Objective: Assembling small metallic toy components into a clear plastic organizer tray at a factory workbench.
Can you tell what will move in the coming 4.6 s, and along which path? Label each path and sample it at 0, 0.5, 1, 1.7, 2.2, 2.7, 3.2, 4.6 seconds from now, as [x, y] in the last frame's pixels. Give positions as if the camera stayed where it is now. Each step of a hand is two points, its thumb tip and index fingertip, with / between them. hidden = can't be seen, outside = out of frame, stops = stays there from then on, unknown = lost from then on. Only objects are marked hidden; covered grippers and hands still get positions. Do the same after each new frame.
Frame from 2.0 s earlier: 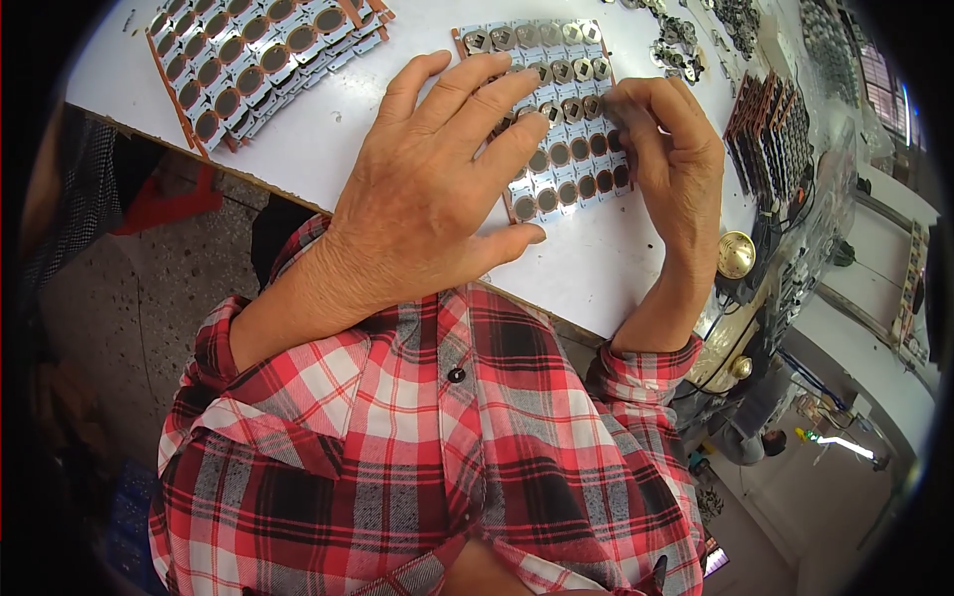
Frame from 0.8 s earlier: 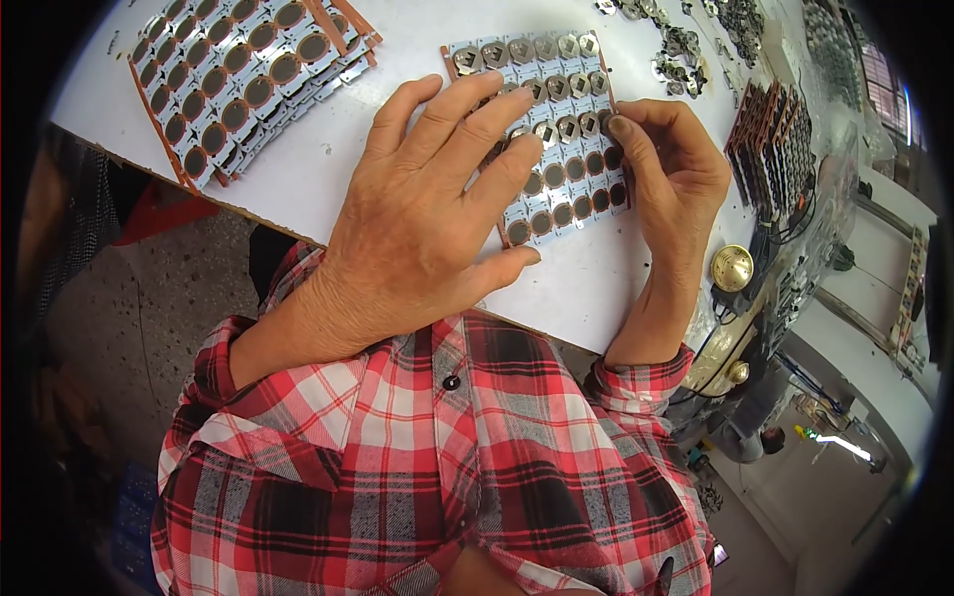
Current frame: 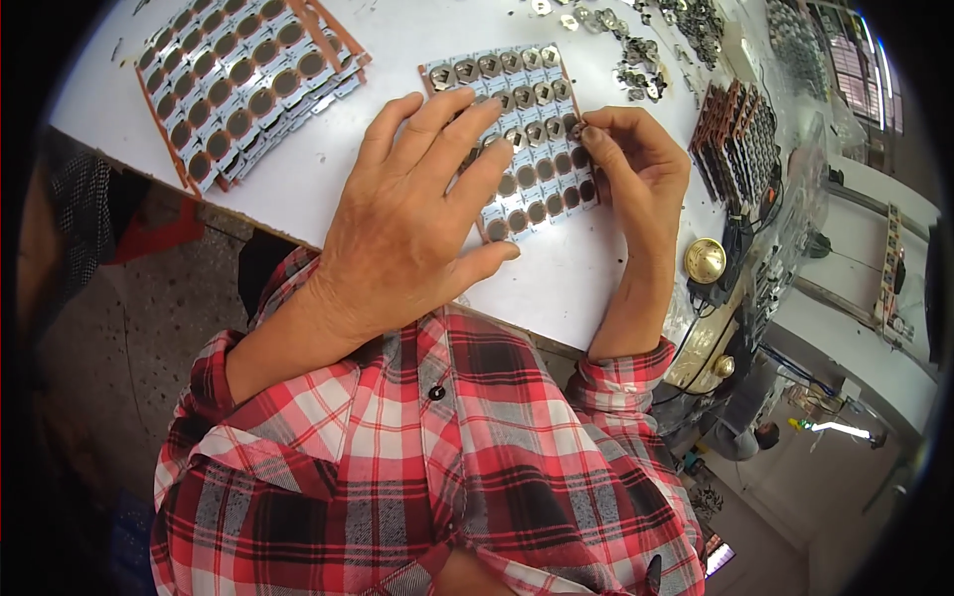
small silver metal clip: [577, 130] [569, 119] [590, 118] [573, 119] [539, 52] outside [324, 43] hidden
left hand: [485, 245]/[506, 151] [488, 244]/[505, 150] [487, 239]/[503, 150] [479, 224]/[500, 136] [515, 91]/[520, 58] [386, 11]/[395, 0] [304, 53]/[312, 54] unknown
right hand: [585, 130]/[586, 117] [578, 124]/[575, 110] [583, 121]/[589, 110] [579, 121]/[584, 105] [576, 48]/[551, 32] outside [350, 32]/[340, 47] [332, 84]/[327, 64]

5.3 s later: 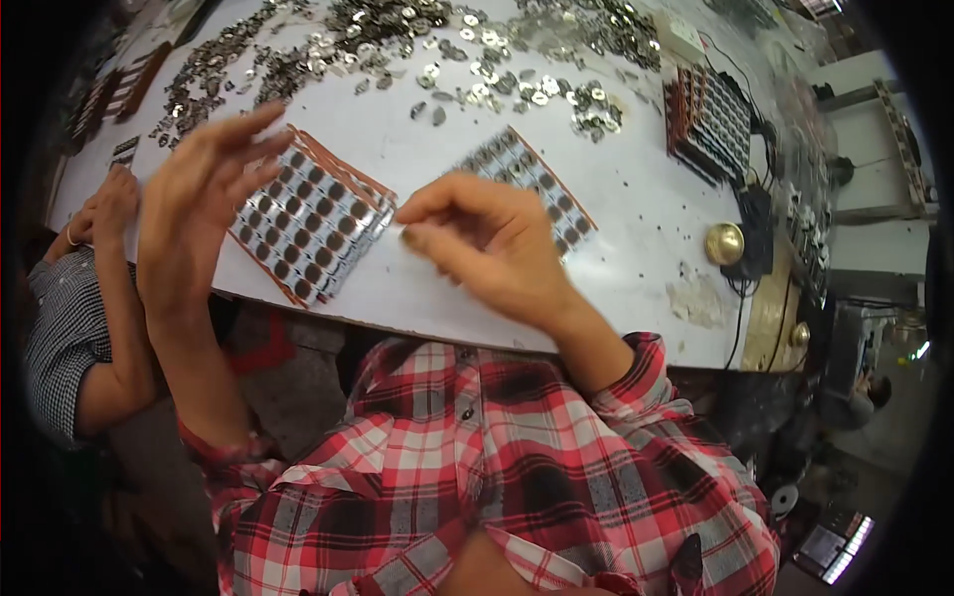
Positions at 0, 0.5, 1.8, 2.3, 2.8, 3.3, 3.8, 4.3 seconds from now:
small silver metal clip: hidden [591, 142] [593, 159] [549, 193] [549, 194] [541, 192] stops
left hand: [186, 150]/[253, 113] [445, 407]/[465, 334] [494, 292]/[487, 261] [520, 308]/[519, 251] [522, 309]/[521, 250] [521, 310]/[519, 250] [518, 305]/[514, 249] [517, 306]/[514, 241]
right hand: [411, 235]/[402, 222] [603, 143]/[605, 138] [603, 149]/[583, 138] [558, 184]/[552, 172] [562, 192]/[557, 180] [584, 152]/[579, 136] [611, 157]/[604, 138] [559, 192]/[536, 172]

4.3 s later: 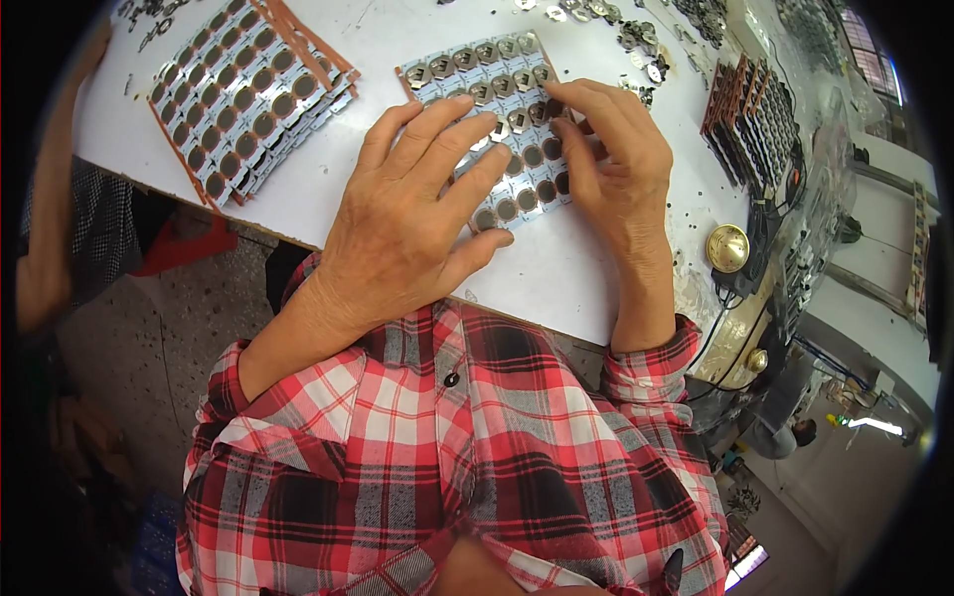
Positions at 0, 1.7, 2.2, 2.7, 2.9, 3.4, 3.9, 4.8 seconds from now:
small silver metal clip: [555, 107] [569, 118] [615, 117] [594, 115] [570, 113] [571, 118] [567, 116] [556, 102]
right hand: [575, 118]/[557, 85] [571, 128]/[578, 106] [613, 128]/[610, 103] [605, 112]/[596, 95] [584, 109]/[580, 92] [576, 116]/[576, 104] [574, 121]/[573, 107] [585, 113]/[585, 82]

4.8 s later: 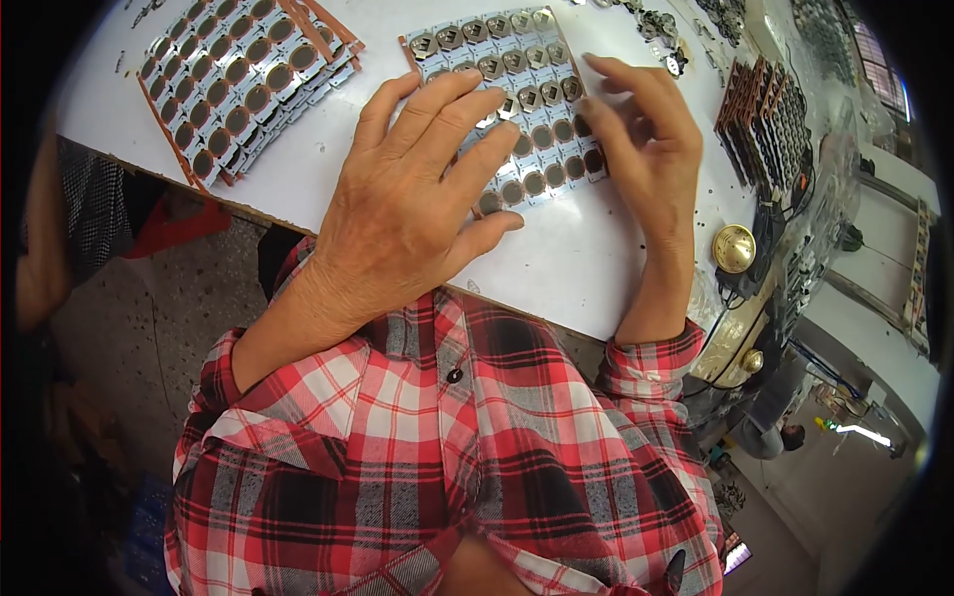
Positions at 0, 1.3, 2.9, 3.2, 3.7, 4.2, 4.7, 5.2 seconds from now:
small silver metal clip: [571, 89] [570, 87] [571, 135] [565, 131] [554, 124] [561, 109] stops
left hand: [489, 218]/[515, 136] [490, 216]/[515, 135] [541, 155]/[548, 136] [545, 143]/[537, 146] [552, 150]/[539, 128] [499, 213]/[532, 139] [502, 211]/[534, 137] [507, 213]/[536, 134]
right hand: [600, 103]/[602, 71] [572, 91]/[581, 71] [592, 130]/[583, 112] [583, 124]/[577, 110] [579, 109]/[568, 98] [578, 104]/[574, 91] [573, 109]/[574, 90] [581, 102]/[583, 90]

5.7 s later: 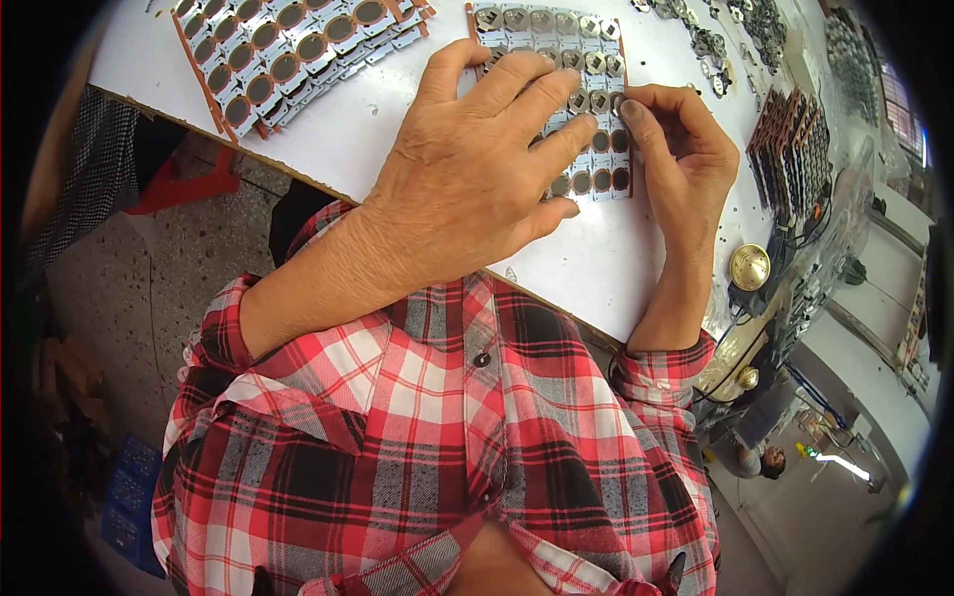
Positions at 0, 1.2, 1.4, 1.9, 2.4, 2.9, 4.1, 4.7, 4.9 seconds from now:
small silver metal clip: hidden hidden hidden [715, 133] [706, 105] [684, 138] [665, 119] [678, 126] [657, 123]
small silver metal clip: hidden hidden hidden [704, 124] [694, 90] [670, 126] [650, 109] [660, 115] [651, 107]
left hand: [547, 205]/[587, 129] [549, 193]/[591, 121] [544, 193]/[593, 120] [551, 190]/[598, 103] [554, 166]/[608, 87] [666, 133]/[676, 117] [634, 115]/[651, 90] [650, 111]/[679, 80] [641, 95]/[681, 76]
right hand: [627, 107]/[628, 93] [615, 98]/[625, 70] [697, 106]/[700, 91] [715, 129]/[716, 117] [714, 117]/[705, 108] [714, 140]/[679, 120] [683, 130]/[686, 101] [687, 136]/[683, 109] [650, 133]/[668, 128]

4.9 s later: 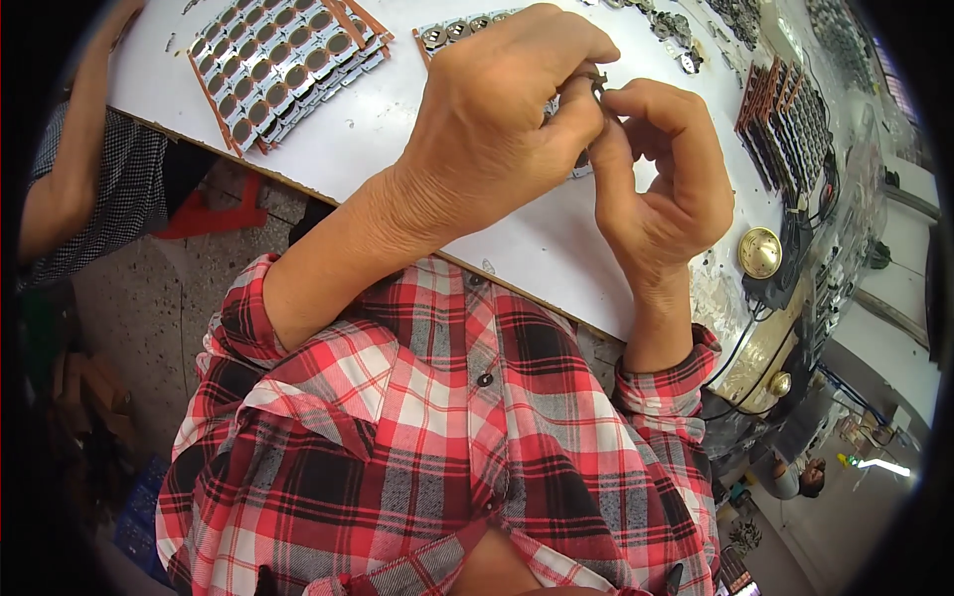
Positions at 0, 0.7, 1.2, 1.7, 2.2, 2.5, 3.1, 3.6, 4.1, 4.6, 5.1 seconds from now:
small silver metal clip: [601, 94] [616, 101] [582, 141] [599, 113] [593, 112] [621, 118] [549, 128] [497, 146] [496, 145] [488, 141] hidden
small silver metal clip: [593, 80] [599, 97] [570, 23] [571, 73] [478, 91] [448, 118] hidden hidden hidden [468, 102] [526, 125]
left hand: [574, 68]/[603, 38] [599, 96]/[605, 59] [545, 35]/outside [557, 71]/[581, 26] [463, 95]/[484, 61] [430, 132]/[460, 96] [440, 125]/[467, 109] [456, 92]/[444, 93] [450, 93]/[452, 70] [448, 93]/[467, 75] [491, 118]/[507, 60]
right hand: [606, 110]/[617, 98] [618, 113]/[627, 90] [592, 143]/[600, 117] [600, 120]/[627, 93] [606, 117]/[604, 86] [637, 114]/[610, 80] [562, 128]/[557, 105] [511, 143]/[511, 124] [513, 146]/[508, 133] [523, 136]/[522, 112] [544, 121]/[540, 90]

